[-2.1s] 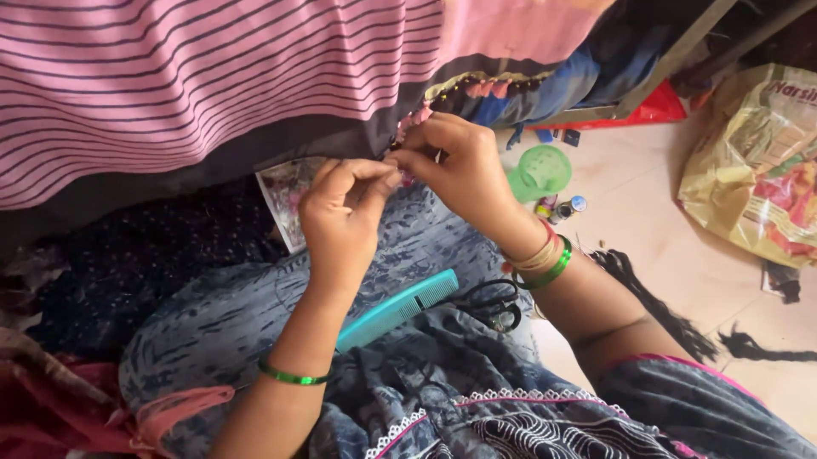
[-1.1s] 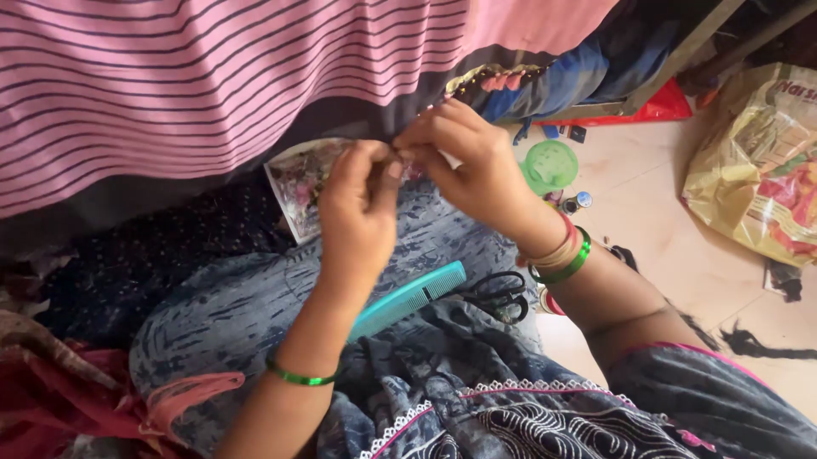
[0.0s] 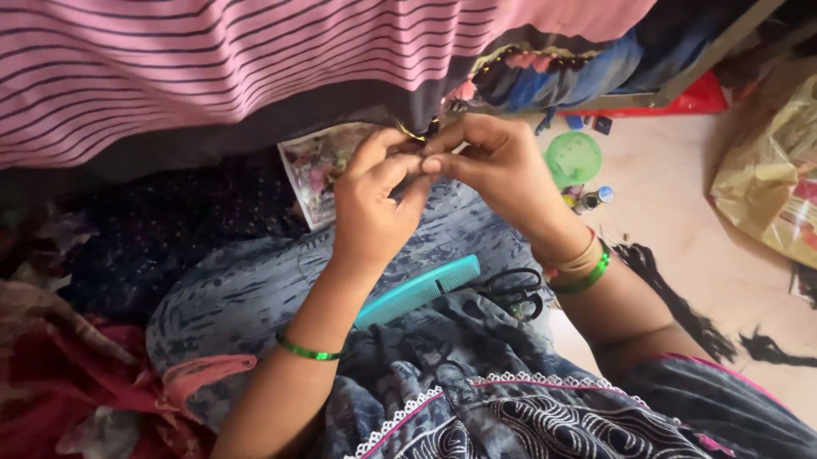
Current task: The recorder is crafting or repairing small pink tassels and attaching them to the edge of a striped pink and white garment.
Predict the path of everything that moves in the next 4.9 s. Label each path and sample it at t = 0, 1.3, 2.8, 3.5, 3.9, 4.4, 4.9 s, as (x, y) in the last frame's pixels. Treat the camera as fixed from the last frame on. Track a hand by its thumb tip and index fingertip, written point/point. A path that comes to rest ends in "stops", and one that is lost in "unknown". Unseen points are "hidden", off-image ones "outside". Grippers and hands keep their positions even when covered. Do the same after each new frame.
black-handled scissors: (498, 293) (498, 293) (498, 293) (496, 297) (520, 252) (481, 181) (524, 147)
black tassel thread bundle: hidden hidden (414, 193) hidden hidden hidden (381, 127)
pink striped saree with black border: (300, 70) (293, 63) (285, 85) hidden hidden (189, 114) (264, 79)
left hand: (433, 173)/(425, 163) (418, 138)/(420, 131) (388, 147)/(378, 153) (397, 140)/(391, 145) (359, 116)/(360, 102) (350, 128)/(343, 132) (378, 79)/(382, 83)
right hand: (432, 159)/(434, 154) (454, 146)/(440, 137) (446, 143)/(455, 139) (542, 325)/(521, 299) (551, 312)/(551, 300) (517, 244)/(526, 233) (569, 216)/(578, 178)

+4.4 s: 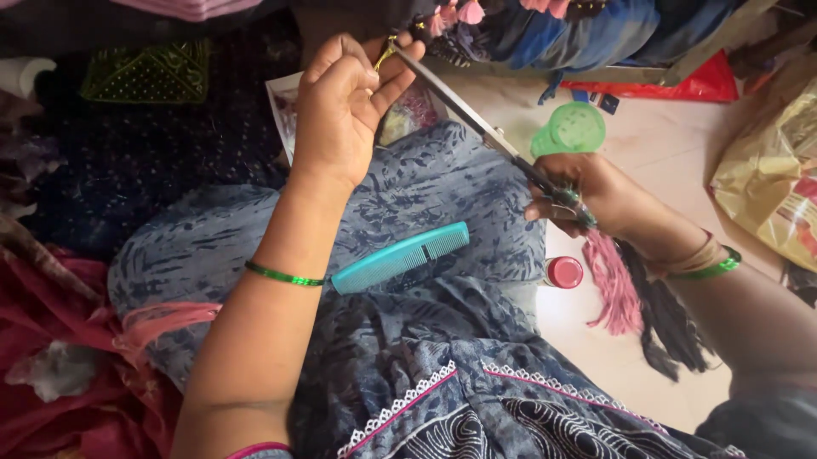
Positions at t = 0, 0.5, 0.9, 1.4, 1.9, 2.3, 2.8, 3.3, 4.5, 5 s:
black-handled scissors: (504, 145) (555, 111) (520, 88) (498, 99) (488, 268) stops
black tassel thread bundle: hidden (398, 78) (393, 116) (402, 124) (372, 241) (366, 241) (567, 81) (459, 198) (580, 191) (518, 172)
pink striped saree with black border: (192, 15) outside outside (220, 42) (220, 42) (220, 42) (220, 42) (220, 42) outside outside
left hand: (368, 71)/(361, 75) (401, 20)/(403, 27) (399, 62)/(411, 67) (400, 97)/(409, 101) (365, 286)/(378, 296) (328, 286)/(345, 292) (363, 161)/(354, 176) (418, 233)/(401, 236) (410, 97)/(400, 72) (485, 143)/(491, 141)
right hand: (532, 218)/(541, 208) (588, 193)/(602, 153) (548, 164)/(576, 111) (538, 159)/(553, 124) (533, 218)/(521, 218) (417, 188)/(396, 182) (584, 96)/(596, 72) (597, 117)/(592, 118) (674, 151)/(674, 145) (547, 182)/(552, 168)

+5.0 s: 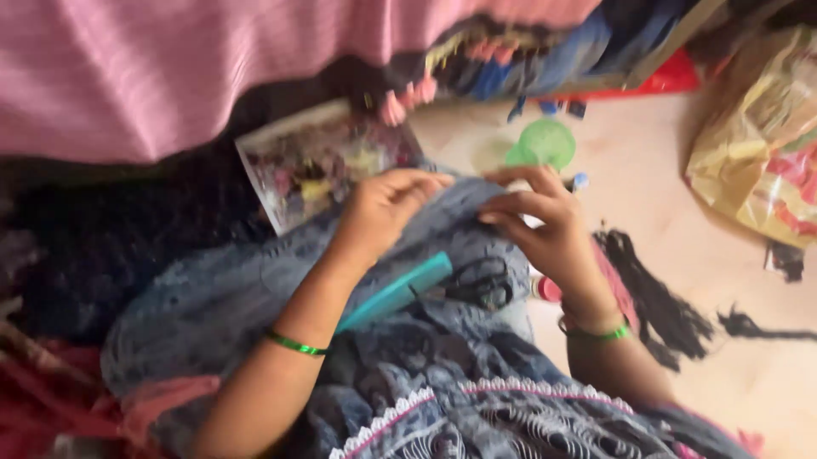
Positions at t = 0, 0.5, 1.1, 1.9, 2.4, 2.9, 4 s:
turquoise comb: (393, 292) (391, 305) (592, 194) (479, 212) (495, 186) (496, 192) (389, 321)
black tassel thread bundle: (466, 204) (338, 213) (311, 202) (487, 224) (464, 229) (462, 230) (420, 213)
left hand: (429, 182)/(437, 177) (298, 189)/(308, 179) (291, 161)/(297, 160) (447, 240)/(453, 243) (426, 251)/(430, 256) (415, 252)/(420, 256) (411, 240)/(405, 241)
right hand: (495, 210)/(497, 197) (430, 286)/(427, 272) (614, 237)/(619, 235) (528, 241)/(527, 238) (528, 219)/(535, 212) (524, 235)/(529, 230) (478, 170)/(474, 159)

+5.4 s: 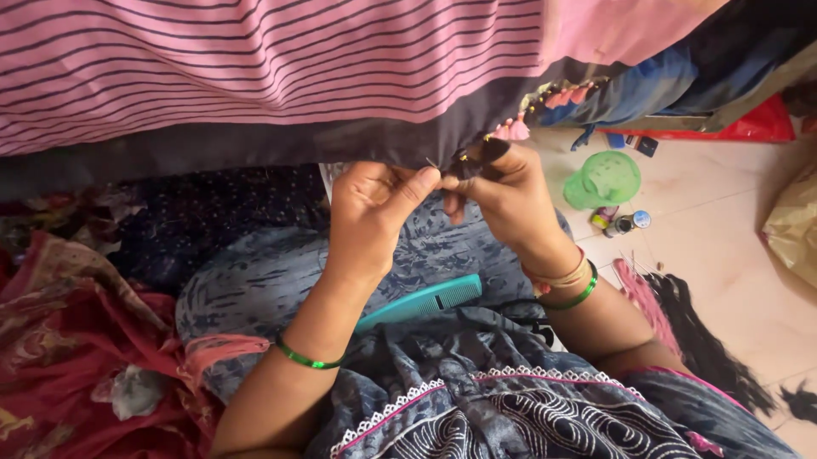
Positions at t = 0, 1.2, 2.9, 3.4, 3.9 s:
black tassel thread bundle: (462, 176) (435, 192) (442, 206) (516, 193) (571, 183)
pink striped saree with black border: (332, 77) (341, 79) (339, 55) (317, 75) (335, 67)
left hand: (430, 176)/(434, 178) (411, 157)/(430, 190) (408, 144)/(424, 149) (407, 136)/(423, 155) (428, 173)/(428, 159)
right hand: (450, 177)/(451, 176) (444, 190)/(441, 180) (460, 129)/(474, 122) unknown

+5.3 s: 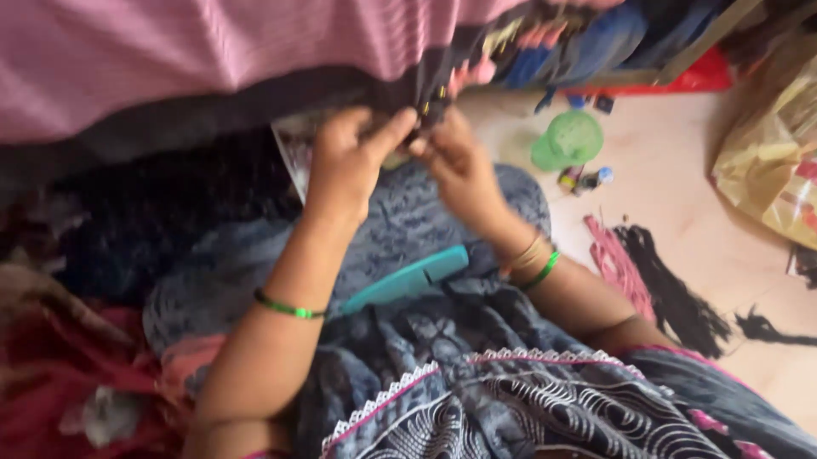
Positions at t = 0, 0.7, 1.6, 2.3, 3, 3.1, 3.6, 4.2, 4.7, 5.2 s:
turquoise comb: (406, 280) (406, 271) (475, 112) (416, 267) stops
black tassel thread bundle: (414, 138) (391, 128) (394, 105) (405, 183) (446, 159) (431, 144) (419, 164) (421, 134) hidden hidden
pink striped saree with black border: (287, 57) (253, 58) (293, 4) (291, 3) outside outside (289, 11) (279, 39) (278, 40) (293, 26)
left hand: (407, 115)/(399, 133) (404, 75)/(413, 93) (401, 84)/(396, 102) (403, 140)/(412, 142) (415, 128)/(424, 133) (412, 125)/(419, 126) (427, 125)/(433, 131) (401, 113)/(413, 114) (408, 111)/(421, 116) (416, 118)/(427, 122)
right hand: (418, 148)/(419, 142) (432, 268)/(416, 256) (490, 112)/(461, 93) (414, 97)/(402, 119) (510, 101)/(500, 91) (602, 4)/outside (468, 161)/(453, 154) (527, 158)/(518, 140) (421, 186)/(420, 137) (467, 98)/(457, 89)

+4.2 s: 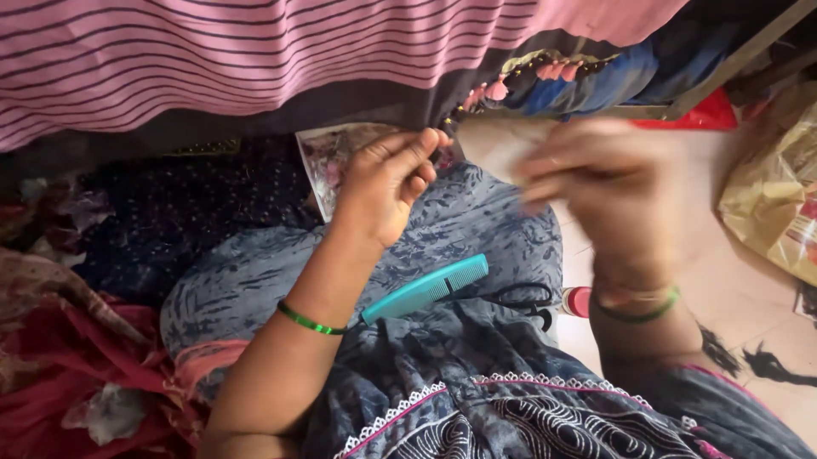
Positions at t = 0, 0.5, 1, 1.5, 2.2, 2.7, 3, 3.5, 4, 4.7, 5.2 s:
black tassel thread bundle: (443, 158) hidden hidden hidden (417, 173) (418, 174) (419, 174) hidden hidden hidden (416, 181)
pink striped saree with black border: (319, 64) (318, 65) (334, 54) (317, 49) (304, 40) (302, 40) (309, 40) (305, 48) (322, 50) (331, 38) (322, 43)
left hand: (425, 138)/(436, 139) (433, 136)/(444, 142) (440, 144)/(450, 148) (421, 135)/(422, 128) (412, 136)/(414, 133) (406, 134)/(399, 125) (410, 137)/(411, 132) (405, 134)/(402, 125) (430, 145)/(420, 139) (413, 138)/(407, 136) (423, 140)/(420, 134)
right hand: (546, 187)/(539, 170) (442, 207)/(444, 161) (492, 128)/(485, 120) (409, 105)/(407, 101) (471, 150)/(450, 142) (404, 106)/(399, 95) (443, 133)/(442, 122) (406, 110)/(401, 102) (443, 126)/(444, 130) (443, 135)/(447, 137) (439, 136)/(444, 137)

